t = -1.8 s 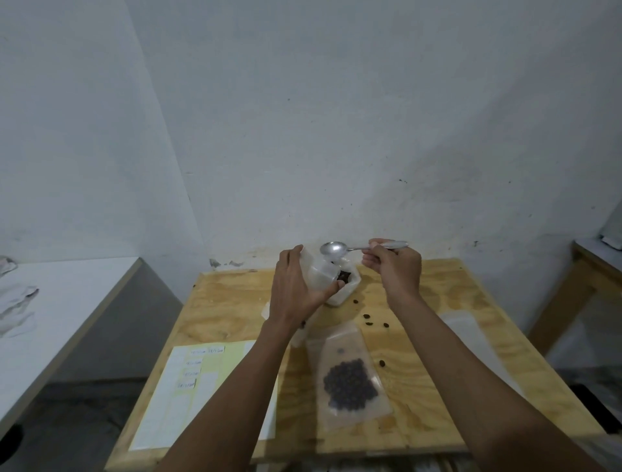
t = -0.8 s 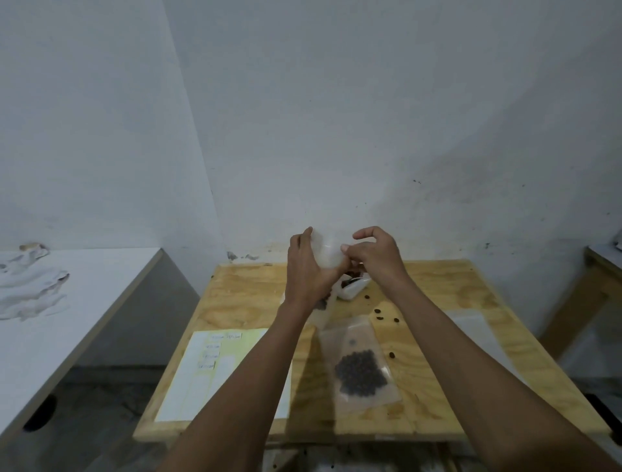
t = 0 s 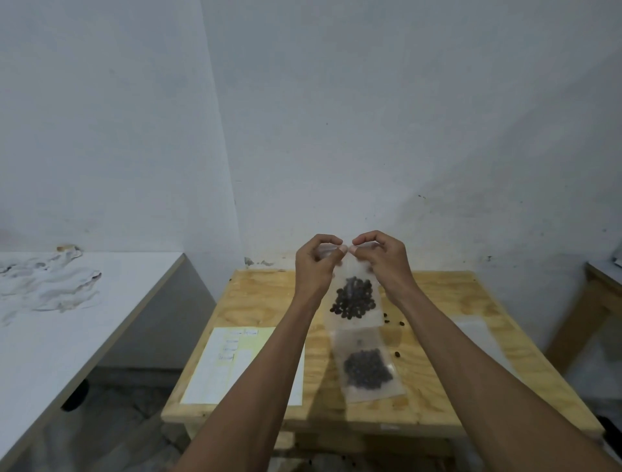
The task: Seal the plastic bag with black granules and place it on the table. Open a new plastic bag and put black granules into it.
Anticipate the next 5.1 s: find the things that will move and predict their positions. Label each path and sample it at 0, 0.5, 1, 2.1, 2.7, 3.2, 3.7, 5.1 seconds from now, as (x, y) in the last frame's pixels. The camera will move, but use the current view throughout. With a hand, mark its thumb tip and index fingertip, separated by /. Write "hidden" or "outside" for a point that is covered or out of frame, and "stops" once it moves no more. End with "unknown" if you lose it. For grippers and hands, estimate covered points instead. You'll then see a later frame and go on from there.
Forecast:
clear zip bag: (353, 289) (351, 294) (359, 293) (363, 360) stops
clear zip bag: (483, 343) (483, 343) (483, 343) (483, 343) (484, 357) (486, 355) (481, 326) (385, 284)
left hand: (345, 248)/(340, 247) (346, 256)/(339, 253) (340, 261)/(347, 254) (342, 325)/(336, 301) (445, 325)/(436, 315) (453, 323)/(447, 315) (443, 300)/(430, 287) (363, 260)/(369, 255)
right hand: (351, 247)/(355, 244) (350, 256)/(355, 252) (369, 261)/(361, 247) (360, 317)/(367, 305) (478, 322)/(489, 314) (491, 327)/(494, 314) (490, 297)/(499, 288) (380, 263)/(375, 250)

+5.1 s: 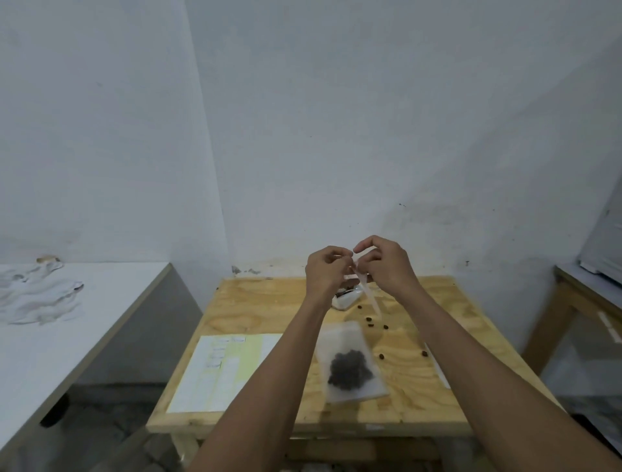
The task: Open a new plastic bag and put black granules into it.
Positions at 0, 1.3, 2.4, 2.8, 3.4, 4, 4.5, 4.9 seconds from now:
metal spoon: (352, 289) hidden (359, 290) (361, 290) (354, 275) (362, 279) (359, 289) (365, 284)
clear zip bag: (366, 287) (354, 280) (313, 298) (319, 299) (321, 295) (322, 294) stops
left hand: (346, 265)/(352, 261) (349, 265)/(349, 251) (339, 283)/(306, 262) (344, 286)/(316, 268) (343, 291)/(318, 271) (343, 300)/(320, 272) stops
right hand: (363, 267)/(358, 256) (373, 259)/(360, 248) (376, 292)/(379, 294) (371, 285)/(369, 285) (357, 271)/(355, 270) (367, 275)/(362, 277) (362, 287)/(359, 287) (370, 281)/(367, 282)

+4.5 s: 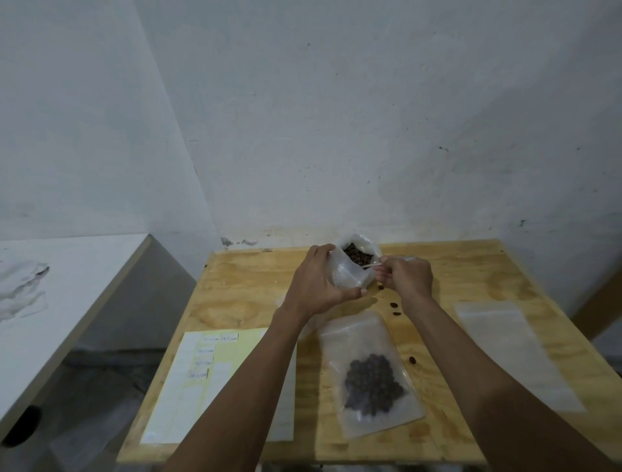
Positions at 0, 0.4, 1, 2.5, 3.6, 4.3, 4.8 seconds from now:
metal spoon: (379, 263) (388, 257) (377, 243) (387, 249) (386, 251) (382, 263) (393, 250)
left hand: (366, 290)/(333, 246) (364, 288)/(328, 247) (370, 276)/(326, 238) (366, 286)/(328, 246) (366, 278)/(328, 240) (367, 279)/(334, 237) (361, 283)/(323, 243)
right hand: (384, 263)/(380, 264) (395, 257)/(392, 258) (388, 237)/(385, 239) (400, 248)/(397, 251) (396, 249)/(391, 247) (385, 261)/(380, 259) (405, 253)/(399, 250)

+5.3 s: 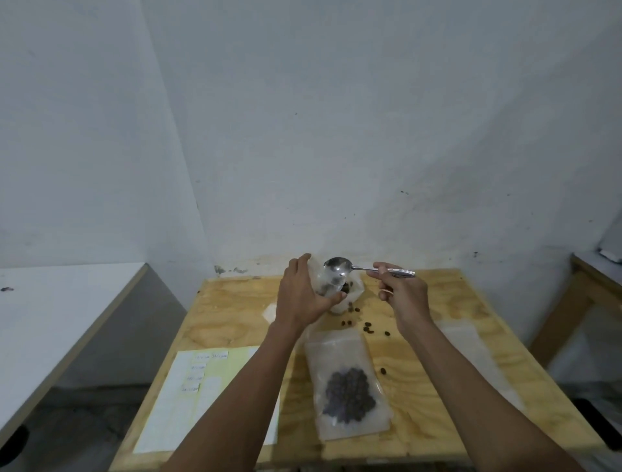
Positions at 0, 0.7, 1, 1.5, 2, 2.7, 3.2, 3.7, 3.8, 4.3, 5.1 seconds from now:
metal spoon: (367, 270) (360, 294) stops
clear zip bag: (322, 282) (313, 281) (316, 278) (321, 294) (320, 294) (341, 336) (342, 377) stops
clear zip bag: (478, 362) (478, 362) (478, 362) (478, 362) (478, 362) (478, 362) (478, 362) (478, 362) (475, 372) (475, 367) (375, 302)
left hand: (347, 292)/(309, 256) (339, 277)/(297, 247) (341, 267)/(297, 238) (315, 249)/(314, 247) (310, 261)/(310, 255) (318, 294)/(323, 289) (324, 338)/(317, 327) (427, 330)/(417, 325) (435, 335)/(423, 325) (430, 329)/(423, 317) (354, 255)/(345, 246)
right hand: (378, 270)/(374, 269) (356, 261)/(371, 255) (334, 257)/(340, 254) (326, 246)/(326, 243) (328, 256)/(326, 249) (358, 288)/(338, 282) (342, 325)/(347, 311) (471, 324)/(474, 313) (479, 333)/(485, 323) (483, 330)/(490, 316) (388, 271)/(379, 248)

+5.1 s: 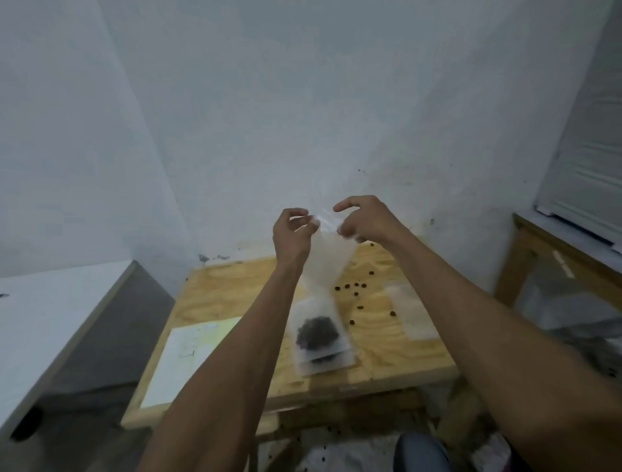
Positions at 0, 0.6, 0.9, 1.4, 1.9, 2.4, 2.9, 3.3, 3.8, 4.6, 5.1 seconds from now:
metal spoon: (331, 264) (331, 264) (331, 264) (331, 264) (331, 264) (331, 264) (331, 264) (331, 264) (328, 259) (326, 248) (332, 244)
clear zip bag: (328, 253) (283, 238) (273, 241) (267, 257) (274, 261) (278, 241) (266, 235) (264, 254) (281, 261) (288, 259) (288, 254)
left hand: (315, 224)/(307, 217) (295, 229)/(288, 220) (281, 231)/(282, 221) (285, 233)/(287, 223) (284, 240)/(292, 226) (302, 237)/(293, 220) (311, 246)/(268, 202) (296, 245)/(262, 220) (311, 259)/(285, 243) (316, 260)/(298, 256) (314, 261)/(291, 246)
right hand: (344, 233)/(335, 216) (296, 239)/(302, 222) (288, 231)/(296, 223) (302, 233)/(293, 218) (300, 236)/(294, 226) (315, 219)/(301, 209) (296, 221)/(286, 208) (340, 225)/(341, 225) (340, 260)/(338, 263) (325, 248)/(324, 248) (345, 243)/(341, 242)

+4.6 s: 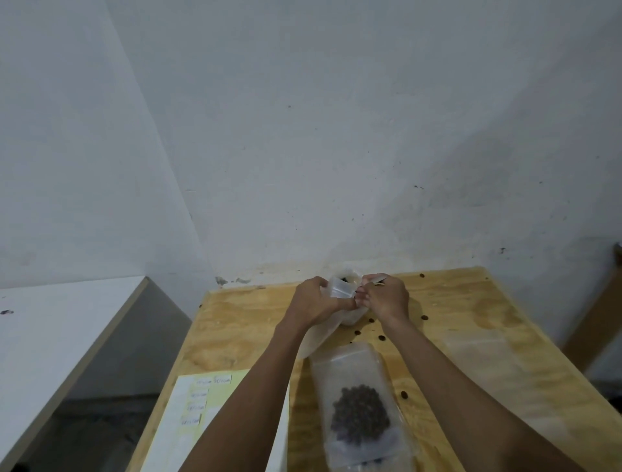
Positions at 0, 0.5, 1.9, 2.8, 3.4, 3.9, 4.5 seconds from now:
metal spoon: (368, 284) (377, 282) (378, 274) (372, 294) (377, 295) (380, 270) (381, 285)
left hand: (356, 300)/(332, 290) (355, 304)/(324, 278) (354, 315)/(315, 278) (355, 304)/(318, 279) (356, 302)/(322, 278) (358, 313)/(316, 276) (354, 302)/(316, 270)
right hand: (367, 282)/(364, 281) (394, 280)/(389, 278) (395, 273)/(390, 272) (382, 294)/(375, 292) (386, 298)/(381, 293) (396, 270)/(390, 267) (395, 284)/(388, 281)

